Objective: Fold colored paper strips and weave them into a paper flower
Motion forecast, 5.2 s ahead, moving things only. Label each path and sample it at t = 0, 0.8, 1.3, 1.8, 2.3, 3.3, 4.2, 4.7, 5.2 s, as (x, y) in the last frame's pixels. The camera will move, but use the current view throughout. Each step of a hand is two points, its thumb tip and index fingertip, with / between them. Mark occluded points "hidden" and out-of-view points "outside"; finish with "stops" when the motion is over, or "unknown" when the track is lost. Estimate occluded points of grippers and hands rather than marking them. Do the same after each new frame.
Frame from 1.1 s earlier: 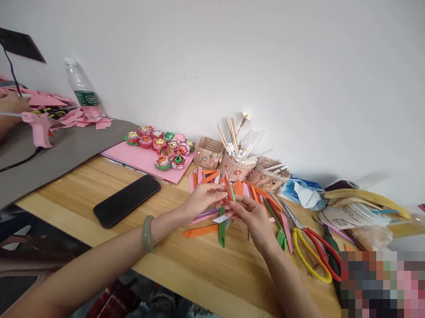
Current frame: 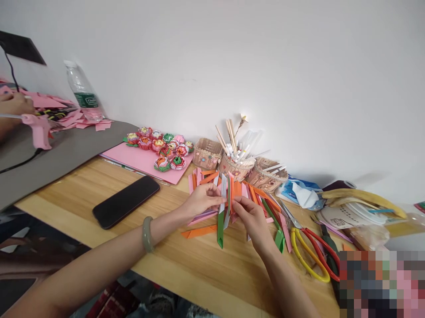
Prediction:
stack of multicolored folded paper strips: (230, 194) (231, 199) (231, 195) (229, 197) (228, 197) (226, 198) (227, 206) (227, 204) (225, 201)
left hand: (229, 200)/(220, 197) (226, 200)/(222, 197) (232, 202)/(230, 199) (232, 201)/(232, 207) (228, 196)/(225, 202) (230, 197)/(228, 201) (233, 205)/(230, 210) (235, 207)/(235, 210) (235, 209)/(235, 209)
right hand: (230, 201)/(227, 204) (235, 202)/(234, 207) (229, 200)/(230, 204) (228, 202)/(231, 206) (233, 203)/(228, 204) (229, 203)/(226, 207) (215, 234)/(231, 182) (213, 230)/(235, 180) (213, 224)/(230, 181)

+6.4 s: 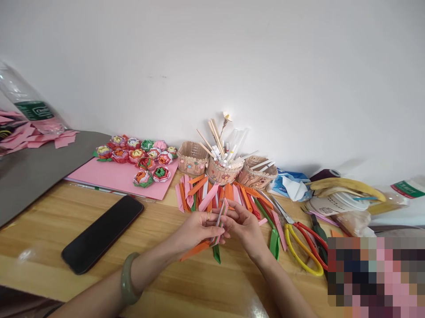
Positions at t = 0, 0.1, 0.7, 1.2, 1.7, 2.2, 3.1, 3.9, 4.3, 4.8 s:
stack of multicolored folded paper strips: (220, 222) (219, 222) (215, 216) (215, 216) (217, 218) (219, 219) (219, 223) (185, 232) (160, 227) (159, 224)
left hand: (228, 230)/(231, 230) (228, 228)/(231, 229) (225, 221)/(227, 225) (222, 224)/(227, 226) (225, 223)/(231, 222) (225, 220)/(232, 218) (225, 231)/(225, 239) (177, 226)/(173, 222) (154, 226)/(151, 225) (152, 229)/(149, 232)
right hand: (222, 217)/(220, 202) (222, 217)/(220, 203) (221, 215)/(222, 218) (219, 215)/(219, 221) (222, 212)/(221, 218) (225, 212)/(230, 204) (227, 213)/(226, 202) (204, 238)/(207, 231) (213, 221)/(213, 220) (221, 212)/(219, 212)

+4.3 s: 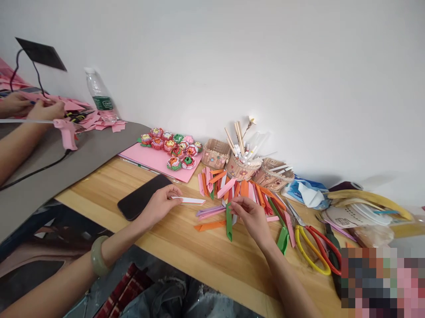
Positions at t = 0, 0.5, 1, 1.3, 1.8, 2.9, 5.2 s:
stack of multicolored folded paper strips: (189, 201) (186, 200) (184, 197) (183, 196) hidden (191, 186) (191, 186)
stack of white, orange and green paper strips: hidden hidden (236, 210) (241, 208) (230, 183) (227, 188) (226, 185)
left hand: (184, 199)/(181, 198) (180, 202)/(177, 205) (182, 200)/(177, 203) (183, 193)/(179, 189) (234, 181)/(232, 188) (230, 186)/(230, 194) (230, 187)/(231, 192)
right hand: (232, 203)/(231, 205) (239, 198)/(237, 199) (244, 202)/(245, 209) (243, 210)/(243, 220) (231, 183)/(232, 192) (233, 196)/(224, 192) unknown

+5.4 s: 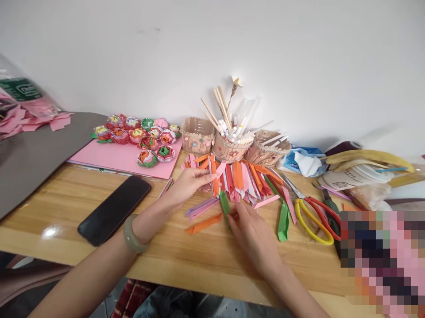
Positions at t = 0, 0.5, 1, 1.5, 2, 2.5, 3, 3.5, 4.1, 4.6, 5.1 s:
stack of white, orange and green paper strips: (214, 176) (228, 192) (224, 189) (219, 182) (217, 183) (219, 191) (223, 185) (223, 193) (221, 195) (216, 183) (206, 173)
green folded paper strip: (225, 208) (232, 185) (226, 187) (220, 180) (217, 182) (219, 187) (224, 181) hidden hidden hidden hidden
left hand: (218, 176)/(219, 181) (235, 189)/(237, 195) (230, 186)/(231, 193) (227, 182)/(226, 188) (223, 180)/(221, 188) (226, 185)/(223, 193) (230, 186)/(227, 188) (229, 187)/(231, 195) (217, 171)/(225, 175) (221, 180)/(222, 184) (213, 171)/(214, 173)
right hand: (232, 214)/(232, 217) (234, 188)/(233, 189) (228, 191)/(227, 192) (227, 197)/(215, 187) (223, 199)/(217, 199) (225, 204)/(221, 213) (227, 201)/(220, 204) (227, 207)/(227, 218) (228, 212)/(228, 220) (256, 182)/(252, 186) (245, 183)/(247, 188)

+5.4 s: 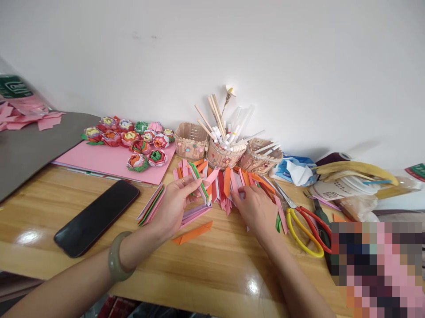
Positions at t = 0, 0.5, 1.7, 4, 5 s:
stack of white, orange and green paper strips: (199, 182) (200, 183) (213, 197) (161, 226) (168, 231)
bunch of purple folded paper strips: (195, 215) (195, 215) (195, 215) (208, 225) (208, 221)
orange folded paper strip: (193, 233) (193, 233) (193, 233) (208, 245) (210, 236)
left hand: (205, 181)/(206, 183) (206, 182)/(207, 184) (221, 196)/(225, 194) (180, 207)/(183, 206) (181, 209)/(182, 207)
right hand: (236, 191)/(239, 195) (242, 189)/(241, 190) (222, 203)/(216, 200) (214, 230)/(207, 235) (242, 194)/(241, 202)

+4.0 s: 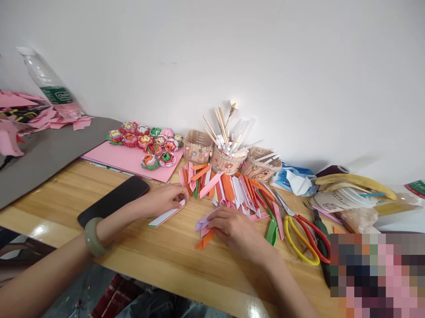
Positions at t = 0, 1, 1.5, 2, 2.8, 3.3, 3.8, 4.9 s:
stack of white and orange paper strips: hidden hidden (233, 180) (206, 178) (215, 185) (215, 185) (214, 185) (194, 162)
left hand: (184, 202)/(186, 203) (185, 204)/(186, 203) (219, 182)/(224, 181) (214, 176)/(216, 180) (222, 188)/(222, 191) (223, 190)/(223, 192) (221, 187)/(225, 188) (198, 160)/(201, 155)
right hand: (213, 226)/(206, 230) (241, 197)/(240, 204) (240, 193)/(237, 196) (234, 193)/(235, 196) (224, 201)/(219, 197) (224, 201)/(218, 200) (222, 200)/(223, 201) (271, 223)/(285, 237)

